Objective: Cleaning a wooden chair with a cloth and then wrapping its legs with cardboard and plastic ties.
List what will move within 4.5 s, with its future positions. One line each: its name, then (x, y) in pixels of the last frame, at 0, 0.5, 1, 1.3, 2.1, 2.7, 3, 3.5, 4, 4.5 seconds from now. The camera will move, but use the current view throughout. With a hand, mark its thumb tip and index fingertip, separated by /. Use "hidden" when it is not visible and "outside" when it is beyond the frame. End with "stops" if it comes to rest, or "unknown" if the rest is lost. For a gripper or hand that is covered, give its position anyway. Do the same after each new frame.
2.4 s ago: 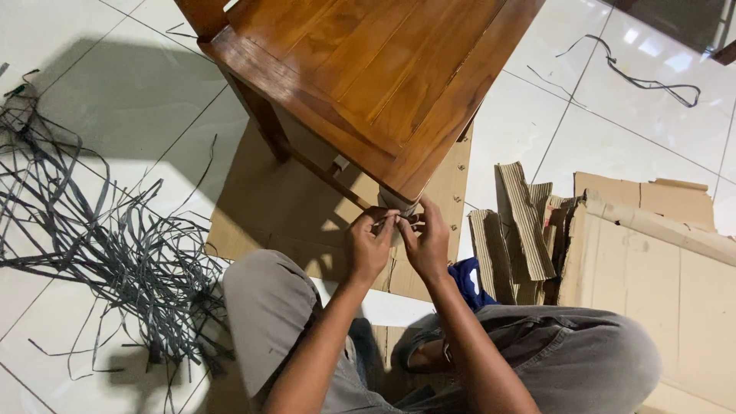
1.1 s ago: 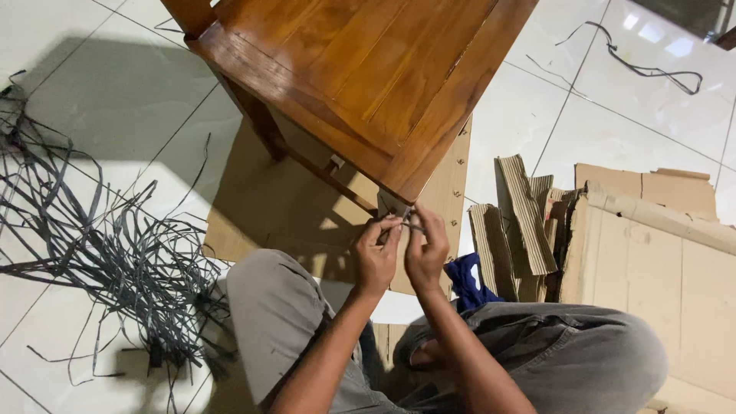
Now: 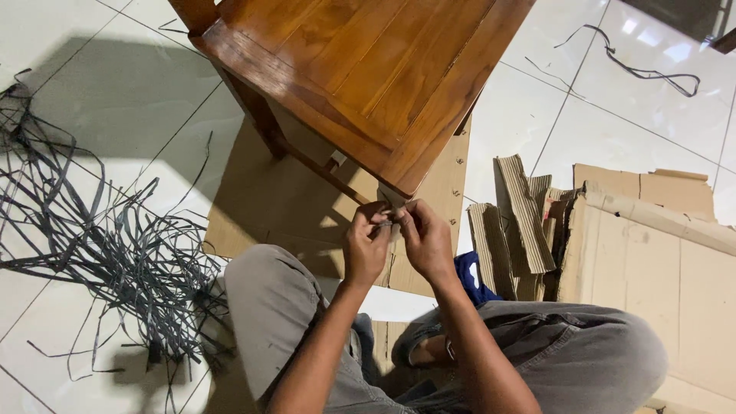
black plastic tie: (392, 212) (391, 215) (397, 214) (401, 214) (403, 210) (405, 208) (405, 203) stops
left hand: (387, 224)/(382, 225) (389, 223)/(390, 221) (375, 216)/(382, 216) (394, 212)/(395, 212) (404, 226)/(406, 213) (391, 213)/(390, 213) (381, 209)/(382, 212) (388, 210)/(392, 208) (381, 204)/(383, 210) (379, 205)/(380, 211)
right hand: (402, 213)/(400, 218) (401, 222)/(398, 220) (407, 217)/(406, 218) (405, 216)/(407, 217) (404, 218)/(402, 217) (416, 216)/(415, 213) (420, 199)/(424, 204) (422, 208)/(418, 198) (419, 207)/(411, 206) (420, 207)/(412, 203)

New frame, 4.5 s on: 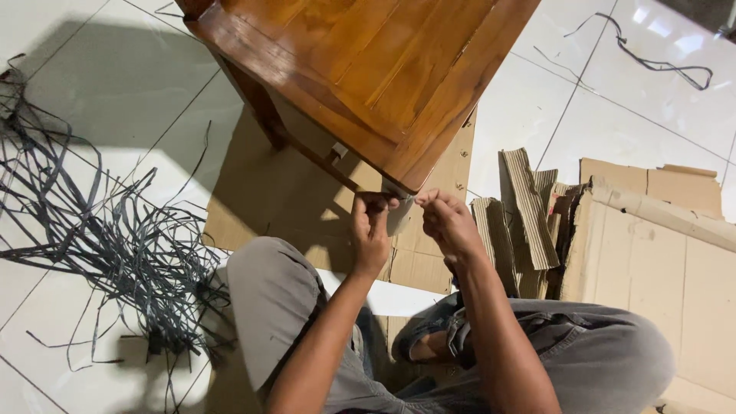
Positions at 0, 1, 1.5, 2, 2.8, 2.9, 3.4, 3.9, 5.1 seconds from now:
left hand: (385, 201)/(386, 208) (397, 207)/(403, 202) (398, 200)/(404, 196) (399, 198)/(403, 196) (398, 198)/(402, 198) (400, 198)/(403, 195) (402, 199)/(403, 195) (400, 198)/(400, 195) (402, 195)/(395, 192)
right hand: (426, 204)/(419, 200) (410, 204)/(407, 198) (412, 207)/(406, 203) (414, 205)/(423, 203) (412, 205)/(408, 202) (410, 205)/(408, 202) (409, 207)/(407, 203) (416, 207)/(413, 203) (417, 213)/(418, 220)

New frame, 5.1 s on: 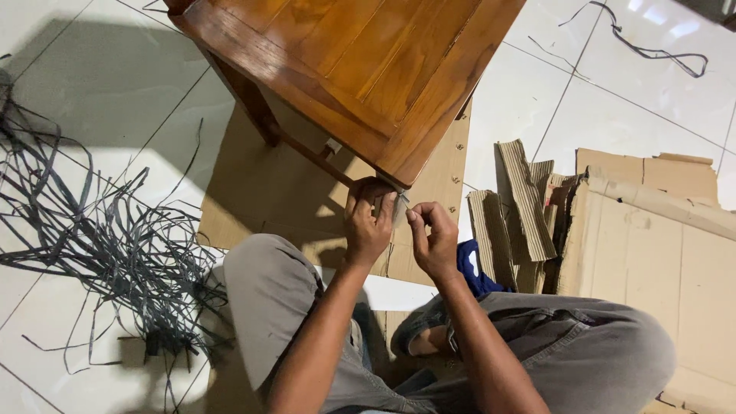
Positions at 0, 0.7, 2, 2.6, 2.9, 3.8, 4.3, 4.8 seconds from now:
black plastic tie: (401, 194) (400, 192) (401, 214) stops
left hand: (395, 192)/(388, 189) (396, 186)/(386, 183) (390, 212)/(379, 211) (387, 226)/(385, 227) (364, 254)/(361, 254) (253, 294)/(249, 294) (209, 278)/(197, 278) (199, 288)/(201, 289)
right hand: (411, 210)/(412, 217) (408, 217)/(407, 223) (386, 224)/(386, 230) (382, 245)/(383, 241) (370, 276)/(369, 270) (327, 306)/(325, 299) stops

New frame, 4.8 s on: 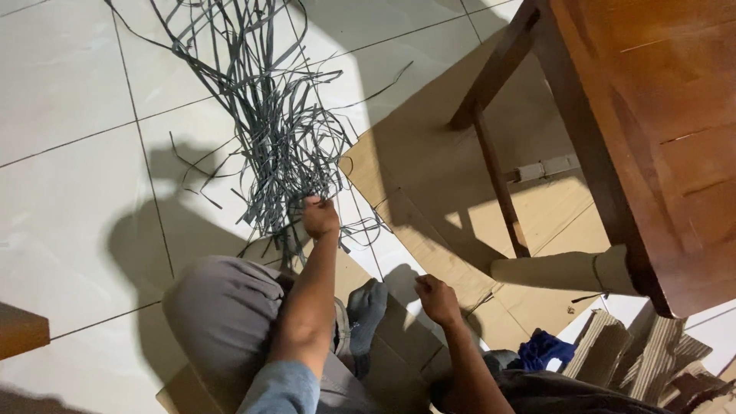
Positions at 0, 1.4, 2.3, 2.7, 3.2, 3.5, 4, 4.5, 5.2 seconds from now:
black plastic tie: (313, 199) (415, 186) (501, 282) (505, 282) (582, 265) (570, 267) (526, 255) (526, 293) (528, 285)
left hand: (326, 201)/(325, 203) (415, 194)/(410, 187) (486, 292)/(487, 287) (489, 290)/(489, 282) (533, 232)/(552, 216) (536, 242)/(544, 241) (517, 252)/(514, 249) (523, 276)/(518, 276) (533, 286)/(529, 281)
right hand: (417, 287)/(418, 281) (430, 265)/(426, 264) (520, 271)/(517, 272) (521, 288)/(521, 290) (578, 263)/(571, 261) (571, 259)/(570, 261) (577, 282)/(578, 288) (553, 296)/(546, 296) (525, 295)/(520, 297)

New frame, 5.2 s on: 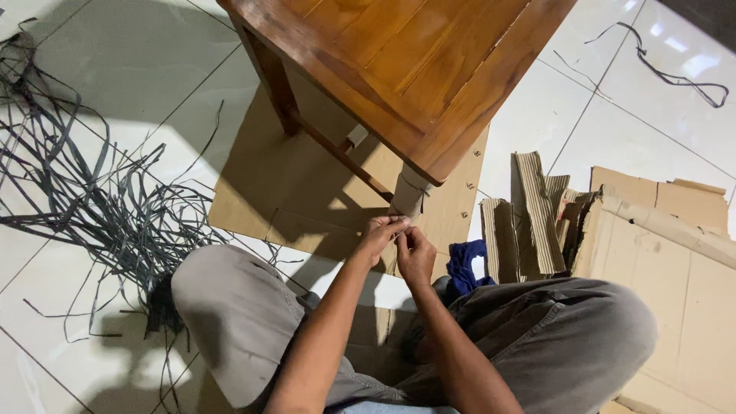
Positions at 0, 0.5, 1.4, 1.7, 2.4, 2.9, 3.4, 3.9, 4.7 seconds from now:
black plastic tie: (404, 224) (405, 218) (408, 218) (408, 220) (406, 218) stops
left hand: (409, 223)/(407, 220) (403, 225)/(402, 220) (403, 219)/(396, 221) (402, 225)/(405, 225) (403, 217)/(398, 213) (411, 212)/(401, 208) (418, 208)/(397, 198) (422, 200)/(392, 201) (410, 214)/(406, 213)
right hand: (402, 235)/(400, 239) (410, 218)/(409, 219) (412, 223)/(416, 226) (413, 224)/(416, 224) (407, 225)/(409, 227) (406, 222)/(409, 225) (424, 217)/(421, 217) (418, 222)/(417, 223) (414, 220)/(416, 222)

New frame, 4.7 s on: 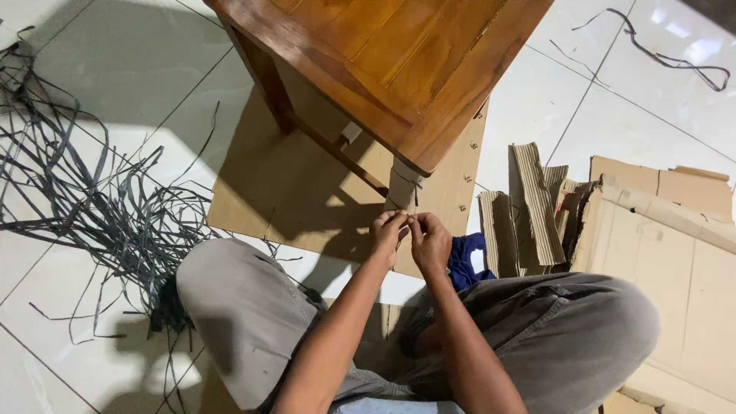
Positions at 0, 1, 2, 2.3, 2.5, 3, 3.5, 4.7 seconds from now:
left hand: (407, 213)/(403, 213) (406, 222)/(404, 214) (395, 212)/(392, 217) (395, 215)/(399, 217) (395, 213)/(398, 215) (388, 208)/(389, 209) (388, 207)/(390, 208) (406, 230)/(410, 226)

